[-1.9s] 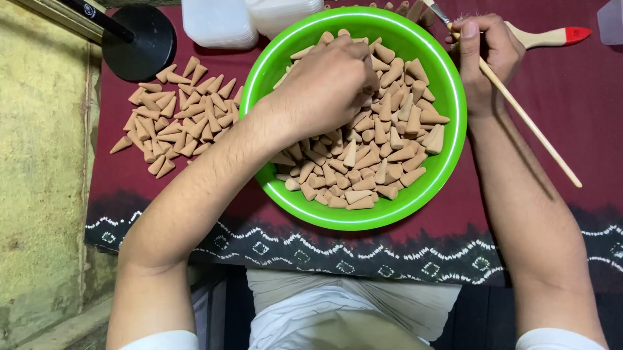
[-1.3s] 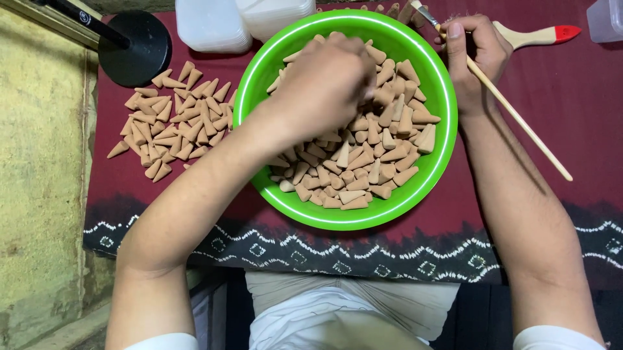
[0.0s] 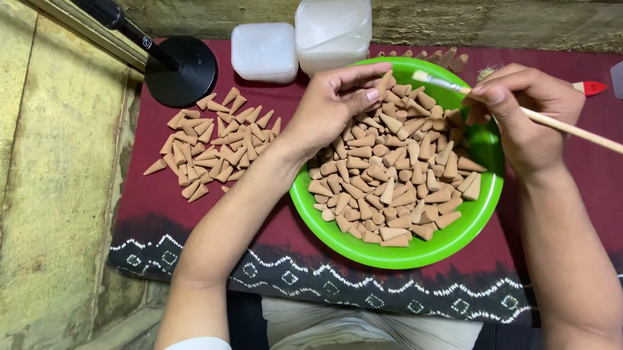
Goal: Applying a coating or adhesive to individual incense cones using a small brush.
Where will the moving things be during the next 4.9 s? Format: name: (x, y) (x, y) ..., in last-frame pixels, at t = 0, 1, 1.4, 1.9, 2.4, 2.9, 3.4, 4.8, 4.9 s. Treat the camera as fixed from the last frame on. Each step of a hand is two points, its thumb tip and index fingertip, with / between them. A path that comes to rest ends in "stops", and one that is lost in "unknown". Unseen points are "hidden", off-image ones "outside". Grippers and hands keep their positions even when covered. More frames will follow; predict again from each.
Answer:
thin long-handled paintbrush: (531, 115) (515, 158) (510, 182) (518, 177) (524, 172) (521, 180) (524, 187) (527, 175) (514, 183)
tan incense cone: (383, 85) (391, 91) (390, 90) (389, 93) (388, 91) (390, 92) (391, 92) (399, 96) (395, 101)
left hand: (383, 95)/(390, 65) (391, 96)/(400, 74) (389, 99)/(399, 75) (389, 101)/(400, 77) (382, 96)/(396, 72) (383, 96)/(399, 75) (381, 91)/(398, 73) (396, 108)/(407, 84) (391, 107)/(407, 90)
right hand: (484, 89)/(480, 94) (452, 106)/(458, 111) (426, 129)/(432, 132) (441, 123)/(442, 126) (448, 106)/(454, 107) (431, 126)/(435, 130) (434, 132)/(437, 138) (451, 110)/(457, 120) (431, 134)/(432, 140)

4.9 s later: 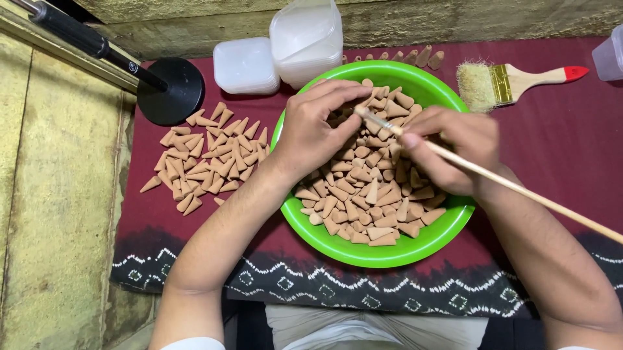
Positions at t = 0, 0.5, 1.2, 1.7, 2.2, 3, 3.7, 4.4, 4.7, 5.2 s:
thin long-handled paintbrush: (487, 174) (497, 165) (494, 159) (488, 169) (497, 166) (491, 172) (494, 182) (502, 157) (505, 161) (495, 178)
left hand: (362, 109)/(373, 92) (363, 111)/(369, 75) (365, 108)/(366, 82) (361, 106)/(359, 89) (360, 99)/(350, 78) (353, 89)/(357, 77) (365, 102)/(357, 81) (360, 106)/(369, 78) stops
right hand: (403, 132)/(405, 137) (420, 115)/(424, 123) (410, 113)/(414, 122) (402, 124)/(403, 133) (419, 114)/(425, 121) (419, 103)/(421, 110) (407, 131)/(414, 133) (424, 107)/(430, 120) (427, 101)/(432, 112) (404, 131)/(408, 139)

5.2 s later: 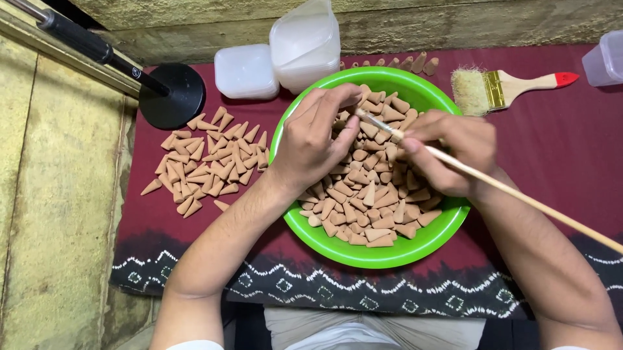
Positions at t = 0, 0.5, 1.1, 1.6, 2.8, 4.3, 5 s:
thin long-handled paintbrush: (487, 180) (495, 169) (496, 173) (479, 198) (492, 185) (494, 169) (493, 174)
left hand: (355, 110)/(364, 87) (358, 110)/(363, 93) (355, 107)/(354, 93) (349, 90)/(356, 79) (352, 93)/(365, 87) (358, 115)/(363, 100) (360, 109)/(360, 92)
right hand: (400, 135)/(403, 142) (422, 110)/(424, 122) (416, 121)/(422, 129) (390, 145)/(395, 148) (404, 131)/(411, 135) (408, 130)/(410, 136) (404, 123)/(413, 131)

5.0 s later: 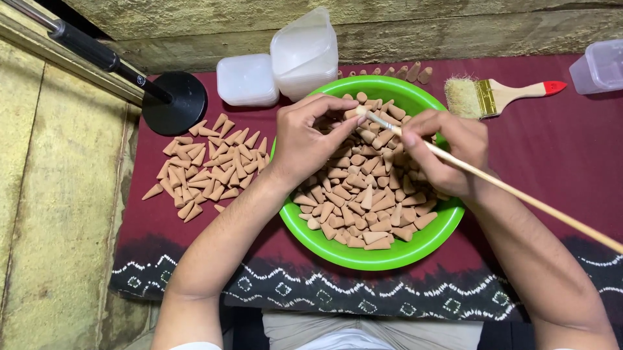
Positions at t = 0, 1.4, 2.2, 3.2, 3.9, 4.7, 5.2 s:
thin long-handled paintbrush: (485, 177) (491, 182) (488, 178) (492, 180) (476, 181) (467, 200) (464, 190)
left hand: (357, 115)/(357, 99) (361, 113)/(348, 92) (360, 118)/(361, 114) (363, 119)/(352, 102) (347, 97)/(363, 107) stops
right hand: (400, 129)/(408, 137) (415, 125)/(422, 130) (395, 135)/(402, 145) (409, 136)/(413, 146) (404, 127)/(408, 128) (387, 154)/(391, 157) (400, 148)/(402, 146)

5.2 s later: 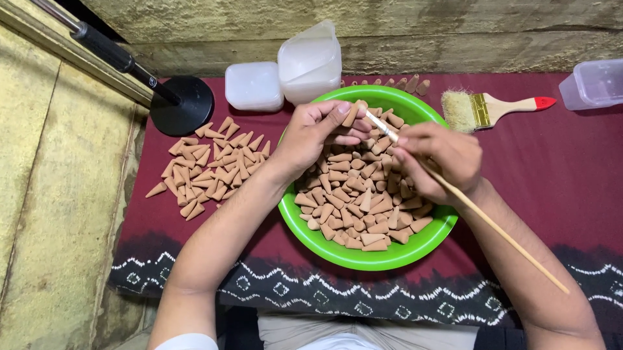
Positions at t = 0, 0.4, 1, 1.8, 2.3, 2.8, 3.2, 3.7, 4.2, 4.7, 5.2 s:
thin long-handled paintbrush: (458, 193) (457, 197) (491, 176) (512, 164) (540, 151) (482, 149) (478, 151) (479, 152) (484, 150) (490, 149) (502, 150)
left hand: (349, 102)/(367, 110) (349, 101)/(366, 109) (344, 100)/(358, 99) (334, 95)/(339, 111) (308, 91)/(306, 90) (242, 173)/(238, 164) (260, 172)/(256, 161) (342, 188)/(362, 177) (345, 191)/(353, 180) (337, 180)/(334, 171) (358, 159)/(361, 137)
right hand: (399, 153)/(400, 151) (385, 155)/(390, 156) (427, 129)/(431, 131) (446, 105)/(446, 109) (468, 96)/(472, 102) (446, 104)/(444, 103) (442, 104)/(441, 103) (447, 102)/(444, 106) (448, 100)/(446, 102) (454, 98)/(452, 100) (464, 98)/(457, 99)

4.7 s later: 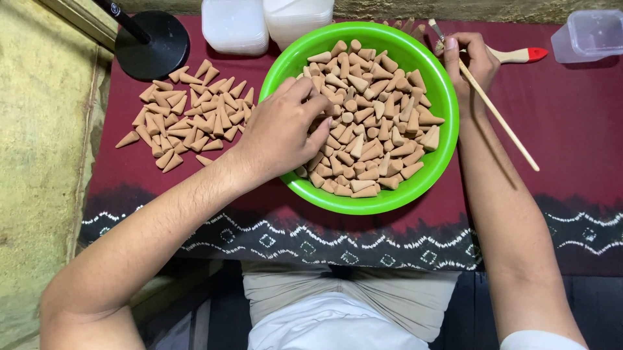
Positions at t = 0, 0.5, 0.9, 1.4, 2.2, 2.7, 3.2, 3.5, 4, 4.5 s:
thin long-handled paintbrush: (483, 95) (495, 95) stops
left hand: (327, 121)/(324, 113) (350, 99)/(353, 76) (351, 102)/(357, 115) (374, 77)/(378, 93) (402, 71)/(408, 62) (421, 98)/(418, 85) (410, 84)/(409, 74) (420, 89)/(418, 75) (428, 72)/(431, 63) (381, 46)/(375, 47)

